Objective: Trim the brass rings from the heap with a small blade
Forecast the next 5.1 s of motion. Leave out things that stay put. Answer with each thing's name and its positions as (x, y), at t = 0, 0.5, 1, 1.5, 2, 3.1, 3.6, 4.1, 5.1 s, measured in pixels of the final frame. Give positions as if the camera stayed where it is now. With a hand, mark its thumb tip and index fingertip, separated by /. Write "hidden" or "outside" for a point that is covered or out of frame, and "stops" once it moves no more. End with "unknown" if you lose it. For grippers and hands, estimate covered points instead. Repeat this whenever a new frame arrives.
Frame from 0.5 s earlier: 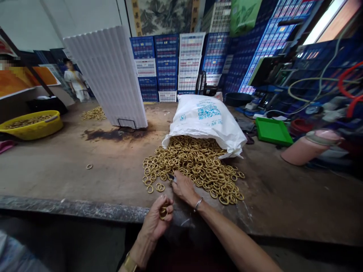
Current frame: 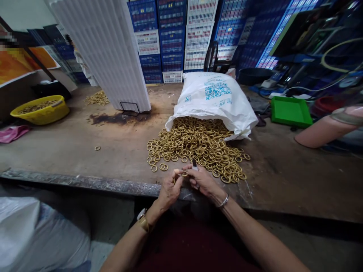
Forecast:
small dark blade: (195, 164) (194, 167) (187, 178) (184, 179) (184, 160) (193, 165) hidden hidden (188, 170)
bunch of brass rings: (176, 180) (177, 181) (176, 181) (172, 181) (172, 190) (178, 180) (179, 180) (179, 177) (179, 171)
left hand: (182, 178)/(184, 173) (185, 177)/(184, 180) (179, 175)/(179, 180) (179, 176)/(178, 182) (175, 176)/(175, 183) (183, 177)/(187, 175) (185, 177)/(186, 178) (188, 175)/(186, 179) (182, 166)/(182, 171)
right hand: (186, 172)/(185, 169) (185, 172)/(187, 174) (186, 179)/(184, 182) (186, 182)/(182, 184) (185, 165)/(186, 162) (183, 168)/(186, 172) unknown

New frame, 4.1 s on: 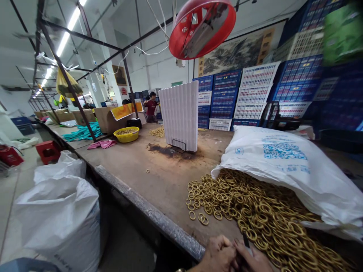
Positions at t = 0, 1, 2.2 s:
small dark blade: hidden (237, 239) (229, 223)
bunch of brass rings: (223, 243) (225, 233) (220, 246)
left hand: (237, 246)/(233, 252) (231, 229)/(228, 235) (225, 229)/(224, 239)

